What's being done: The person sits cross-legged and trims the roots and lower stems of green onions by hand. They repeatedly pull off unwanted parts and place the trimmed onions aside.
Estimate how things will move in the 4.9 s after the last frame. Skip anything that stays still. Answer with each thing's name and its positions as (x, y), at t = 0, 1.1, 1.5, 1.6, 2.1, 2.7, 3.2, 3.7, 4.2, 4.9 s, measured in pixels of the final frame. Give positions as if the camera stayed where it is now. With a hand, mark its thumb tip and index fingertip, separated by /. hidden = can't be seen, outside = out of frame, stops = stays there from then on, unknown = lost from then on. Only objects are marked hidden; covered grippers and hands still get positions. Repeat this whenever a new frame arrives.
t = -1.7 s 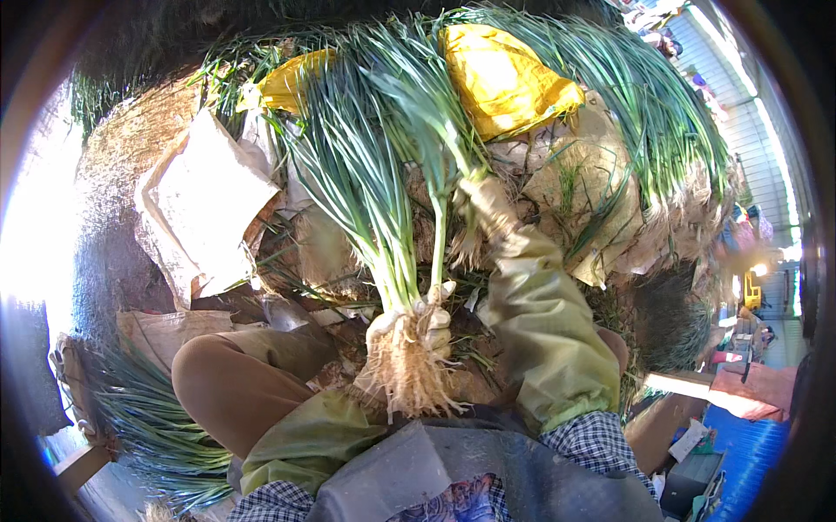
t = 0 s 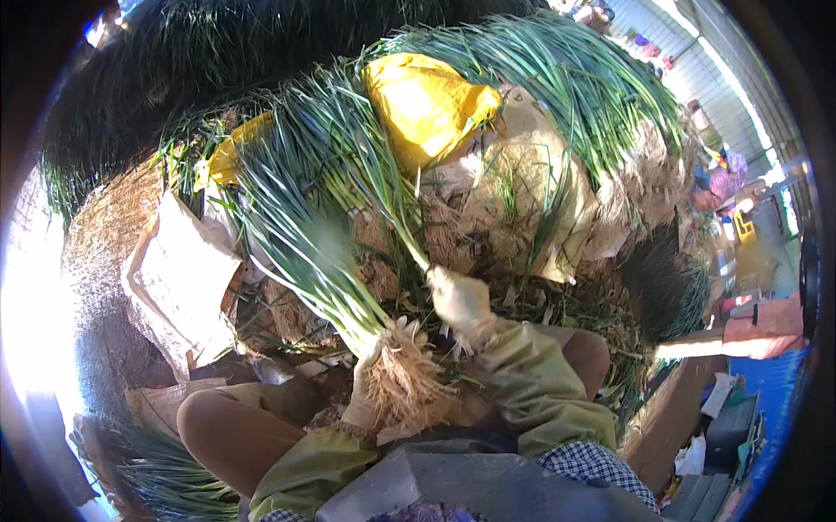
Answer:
large bunch of green onions: (337, 290) (341, 297) (339, 296) (341, 296) (348, 301) (346, 303) (349, 300) (354, 299) (348, 301) (317, 305)
left hand: (373, 338)/(402, 319) (369, 348)/(388, 333) (362, 347)/(384, 333) (364, 350)/(388, 334) (374, 356)/(395, 340) (369, 347)/(391, 332) (382, 354)/(402, 339) (388, 358)/(411, 345) (377, 352)/(397, 335) (339, 352)/(385, 335)
right hand: (438, 273)/(438, 276) (442, 291)/(434, 309) (462, 265)/(448, 277) (427, 275)/(413, 288) (378, 285)/(372, 289) (449, 299)/(440, 304) (406, 310)/(413, 326) (410, 350)/(423, 363) (432, 344)/(430, 334) (587, 271)/(587, 266)

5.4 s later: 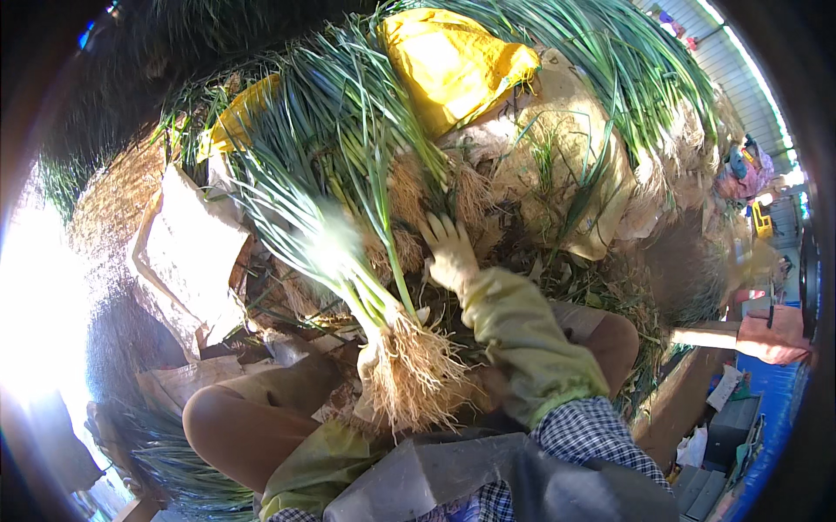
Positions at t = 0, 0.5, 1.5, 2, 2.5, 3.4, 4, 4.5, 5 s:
large bunch of green onions: (346, 268) (338, 269) (362, 268) (368, 267) (369, 274) (368, 277) (362, 273) (371, 277) (369, 277)
few green onions with roots: (421, 144) (421, 139) (407, 240) hidden hidden hidden hidden hidden hidden
left hand: (375, 335)/(412, 312) (369, 353)/(398, 316) (388, 324)/(412, 307) (397, 325)/(415, 305) (392, 326)/(418, 305) (382, 330)/(410, 306) (367, 333)/(399, 302) (394, 328)/(412, 306) (396, 328)/(421, 298)
right hand: (431, 259)/(427, 233) (445, 202)/(454, 203) (418, 292)/(408, 288) (438, 262)/(446, 260) (422, 301)/(424, 294) (519, 287)/(501, 297) (489, 263)/(483, 285) (430, 294)/(438, 276) (530, 251)/(534, 240)

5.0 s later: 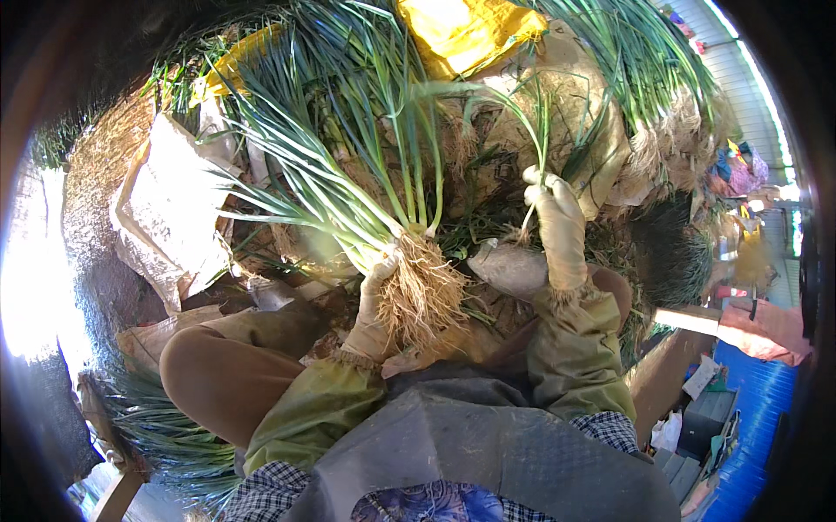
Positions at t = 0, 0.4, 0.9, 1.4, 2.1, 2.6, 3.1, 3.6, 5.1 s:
thin green onion: (541, 144) (545, 117) hidden hidden hidden hidden hidden hidden hidden
left hand: (393, 260)/(417, 234) (399, 262)/(415, 250) (405, 260)/(418, 252) (379, 267)/(406, 244) (363, 273)/(405, 242) (363, 259)/(398, 244) (372, 266)/(403, 241) (366, 265)/(392, 246) (403, 285)/(421, 276)
right hand: (529, 194)/(532, 185) (422, 232)/(426, 222) (433, 241)/(425, 248) (419, 179)/(402, 184) (435, 183)/(412, 181) (438, 202)/(430, 207) (445, 163)/(437, 181) (412, 238)/(407, 242) (418, 245)/(413, 233)

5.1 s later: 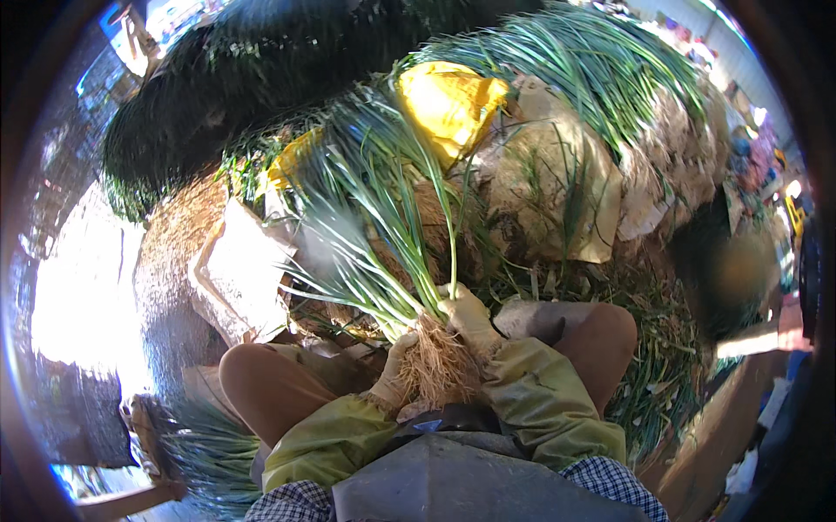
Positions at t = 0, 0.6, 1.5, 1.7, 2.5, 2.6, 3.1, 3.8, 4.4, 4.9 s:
large bunch of green onions: (392, 277) (389, 279) (398, 291) (399, 292) (359, 274) (359, 271) (363, 290) (301, 200) (350, 229) (362, 259)
left hand: (415, 334)/(434, 328) (419, 326)/(437, 317) (430, 339)/(443, 336) (429, 339)/(444, 334) (356, 315)/(369, 312) (358, 313)/(361, 320) (363, 340)/(359, 352) (232, 149)/(364, 110) (272, 228)/(357, 200) (292, 296)/(356, 258)
right hand: (436, 304)/(434, 296) (484, 289)/(478, 283) (425, 317)/(427, 293) (429, 300)/(423, 293) (412, 330)/(406, 299) (397, 337)/(386, 329) (383, 275)/(374, 275) (374, 275)/(391, 213) (408, 279)/(375, 258) (481, 268)/(437, 281)

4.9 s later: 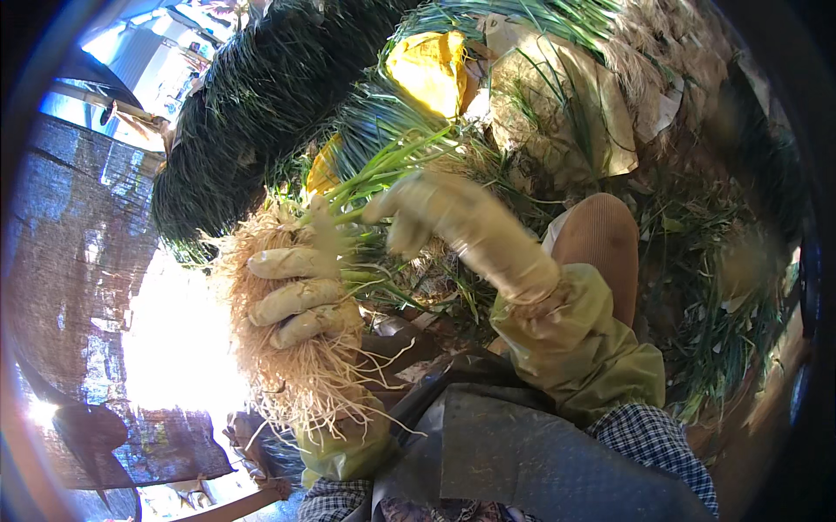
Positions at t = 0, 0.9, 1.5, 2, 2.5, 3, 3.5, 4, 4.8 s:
large bunch of green onions: (333, 228) (181, 358) (318, 481) (336, 469) (283, 515) (358, 486) (289, 448) stops
left hand: (260, 262)/(287, 225) (140, 369)/(143, 361) (331, 460)/(333, 461) (368, 457)/(370, 458) (298, 488)/(300, 489) (402, 466)/(406, 466) (381, 441)/(372, 444) (379, 444)/(379, 443) (354, 301)/(359, 288)
right hand: (402, 202)/(384, 225) (420, 203)/(418, 219) (416, 259)/(422, 271) (441, 275)/(446, 283) (452, 288)/(454, 295) (465, 290)/(468, 294) (470, 299)/(474, 305) (479, 302)/(484, 307) (537, 190)/(540, 184)

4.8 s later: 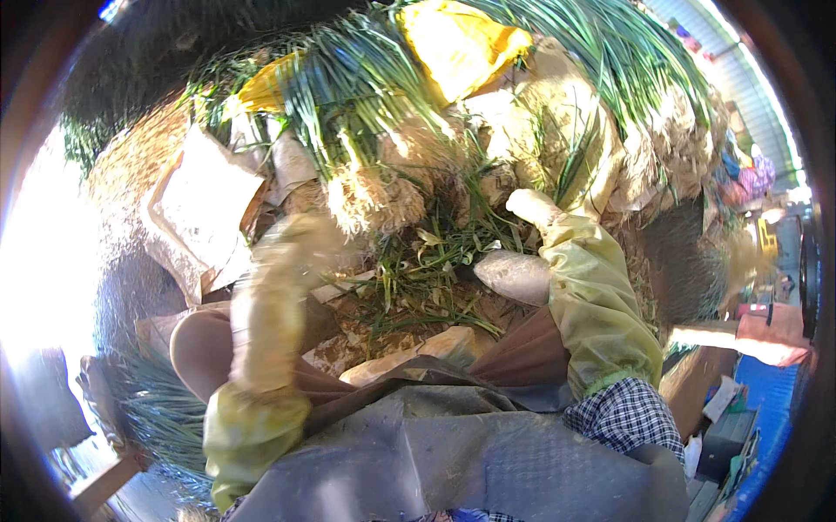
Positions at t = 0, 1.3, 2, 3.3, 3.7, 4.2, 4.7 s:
small bunch of green onions: hidden (425, 101) (408, 77) (386, 181) (406, 172) (387, 197) (375, 195)
handful of onion leaf scraps: hidden hidden hidden (490, 232) (626, 262) hidden hidden
left hand: (299, 268)/(304, 249) (376, 245)/(380, 234) (378, 245)/(383, 238) (396, 249)/(405, 247) (416, 244)/(433, 240) (410, 280)/(431, 281) (402, 263)/(413, 264)
right hand: (502, 204)/(504, 199) (584, 249)/(584, 236) (444, 130)/(450, 129) (493, 210)/(503, 205) (658, 296)/(668, 289) (406, 207)/(392, 227) (474, 257)/(470, 273)

